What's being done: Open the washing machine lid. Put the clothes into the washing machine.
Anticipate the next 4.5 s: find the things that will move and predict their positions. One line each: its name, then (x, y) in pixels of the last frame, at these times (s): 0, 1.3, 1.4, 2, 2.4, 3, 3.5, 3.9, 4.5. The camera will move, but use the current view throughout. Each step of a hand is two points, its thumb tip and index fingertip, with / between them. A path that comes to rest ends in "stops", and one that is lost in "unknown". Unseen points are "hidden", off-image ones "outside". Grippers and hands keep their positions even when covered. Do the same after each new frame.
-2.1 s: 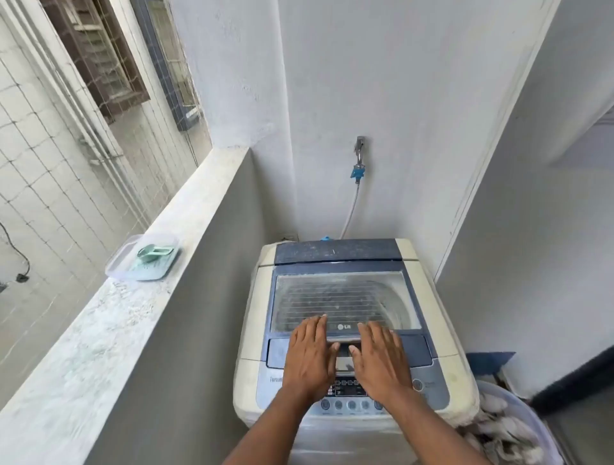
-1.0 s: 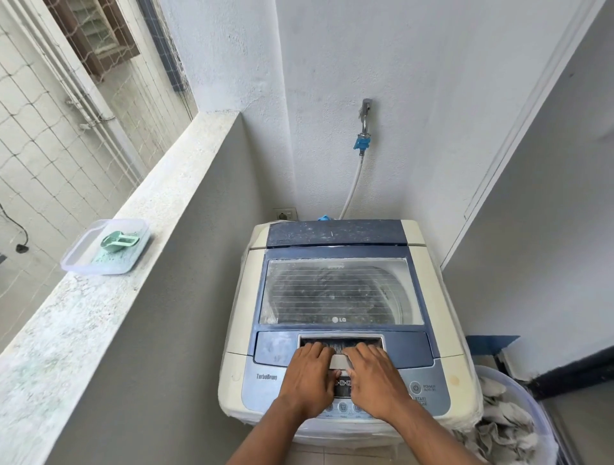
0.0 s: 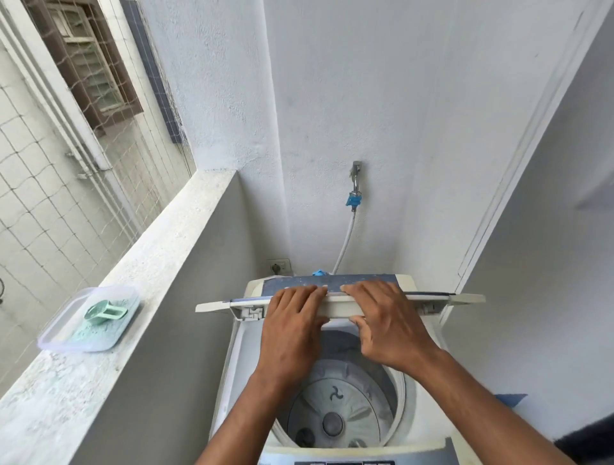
washing machine lid: (338, 303) (329, 261) (330, 261) (320, 262) stops
left hand: (323, 321)/(321, 291) (304, 219)/(311, 193) (306, 218)/(311, 190) (341, 245)/(337, 211) (433, 317)/(427, 279) (541, 401)/(524, 355) (593, 435)/(562, 390) (572, 461)/(539, 421) outside/(481, 453)
right hand: (355, 325)/(346, 291) (347, 211)/(345, 190) (350, 217)/(346, 188) (380, 253)/(381, 214) (477, 317)/(493, 278) (608, 419)/outside outside outside outside/(516, 452)

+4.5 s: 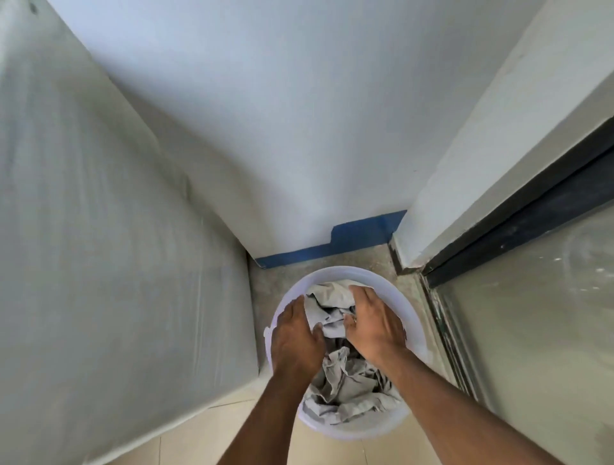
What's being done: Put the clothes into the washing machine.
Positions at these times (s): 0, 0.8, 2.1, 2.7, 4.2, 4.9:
light grey cloth: (345, 357) (348, 344) hidden hidden hidden hidden
left hand: (318, 326)/(300, 298) (284, 306)/(296, 299) unknown
right hand: (346, 315)/(351, 286) (368, 274)/(360, 260) unknown

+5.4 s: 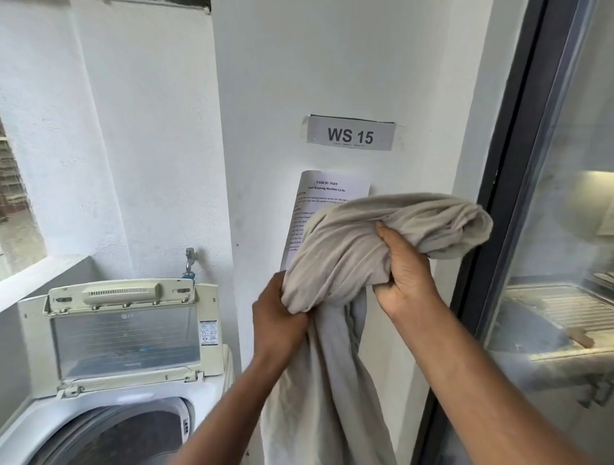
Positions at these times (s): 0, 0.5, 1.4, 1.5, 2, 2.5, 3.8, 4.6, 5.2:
light grey cloth: (341, 283) (313, 312) (342, 279) (343, 279) (332, 278) (316, 265) (332, 295) (284, 329) (142, 400)
left hand: (306, 312)/(302, 284) (279, 243)/(285, 210) (350, 351)/(294, 274) (348, 364)/(287, 282) (289, 280)/(290, 267) (275, 254)/(275, 237) (274, 328)/(290, 323) (223, 339)/(240, 330) (56, 427)/(69, 427)
right hand: (371, 226)/(381, 224) (371, 276)/(391, 304) (368, 243)/(384, 243) (377, 240)/(384, 241) (363, 254)/(351, 275) (334, 297)/(383, 246) (367, 291)/(380, 292) (387, 314)/(350, 308) (192, 395)/(226, 345)

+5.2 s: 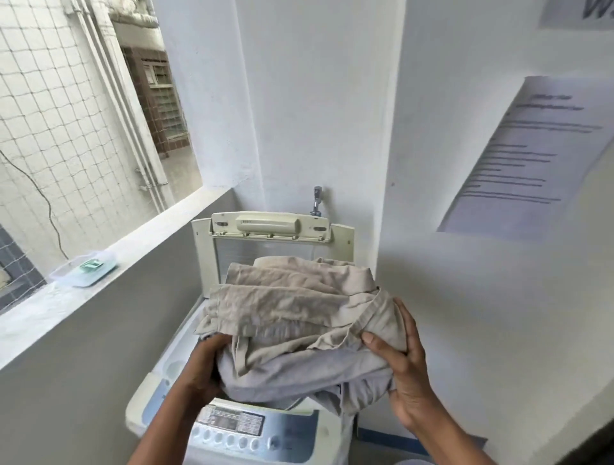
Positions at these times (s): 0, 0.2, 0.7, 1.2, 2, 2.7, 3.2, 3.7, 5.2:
light grey cloth: (305, 331) (259, 324) (252, 340) (252, 368) (274, 392) stops
left hand: (240, 335)/(250, 339) (207, 337)/(217, 324) (218, 331)/(223, 323) (222, 357)/(232, 351) (279, 349)/(285, 334) (449, 444)/(437, 394) outside/(437, 458) outside (514, 446)/(538, 434)
right hand: (361, 343)/(389, 297) (303, 325)/(335, 291) (276, 332)/(310, 322) (291, 357)/(292, 362) (311, 337)/(314, 324) (467, 443)/(478, 407) outside outside outside/(521, 450)

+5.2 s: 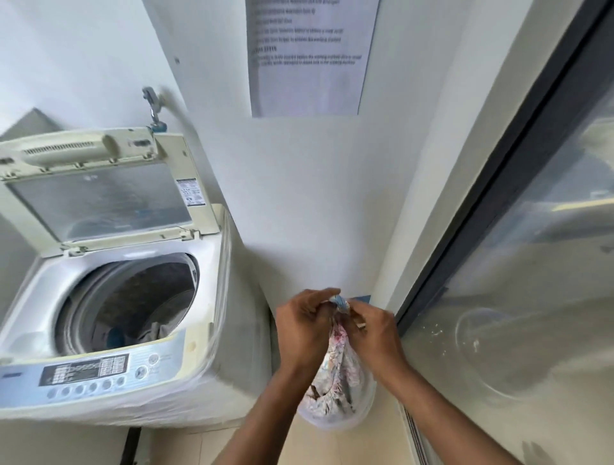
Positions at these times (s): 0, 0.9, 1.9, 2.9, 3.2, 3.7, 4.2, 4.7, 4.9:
floral patterned cloth: (334, 369) (335, 271) (309, 275) (361, 197) (332, 243) (335, 243) (363, 191) (353, 217) (343, 213)
left hand: (323, 307)/(338, 292) (217, 176)/(210, 152) (322, 112)/(343, 84) (303, 205)/(324, 194) (277, 154)/(301, 153) (351, 103)/(385, 19) (369, 248)/(259, 150) (306, 176)/(308, 152) (297, 129)/(299, 113)
right hand: (339, 316)/(335, 306) (386, 144)/(366, 112) (283, 265)/(381, 107) (407, 69)/(387, 55) (354, 178)/(370, 180) (342, 190)/(363, 162) (397, 75)/(407, 61) (417, 149)/(417, 150) (417, 184)/(560, 99)

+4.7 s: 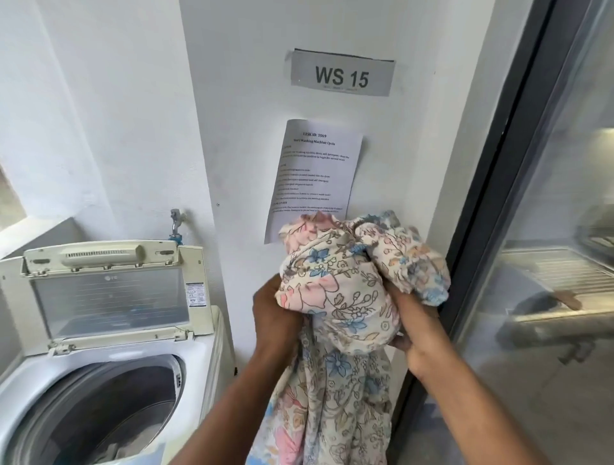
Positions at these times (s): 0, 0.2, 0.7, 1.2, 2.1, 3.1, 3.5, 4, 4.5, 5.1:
floral patterned cloth: (341, 321) (335, 318) (345, 334) (380, 304) (327, 306) (342, 280) (264, 306) (111, 326) (50, 364) (89, 398)
left hand: (308, 290)/(310, 274) (306, 261)/(307, 252) (383, 258)/(371, 215) (354, 354)/(309, 283) (276, 283)/(315, 277) (305, 357)/(264, 311) (199, 389)/(223, 357) outside/(57, 356) outside/(1, 379) (42, 432)/(53, 417)
right hand: (380, 277)/(381, 277) (380, 300)/(452, 257) (359, 290)/(388, 268) (400, 246)/(406, 249) (376, 298)/(406, 304) (381, 285)/(379, 277) (308, 316)/(289, 311) (191, 359)/(186, 313) (126, 336)/(115, 350) (137, 371)/(134, 373)

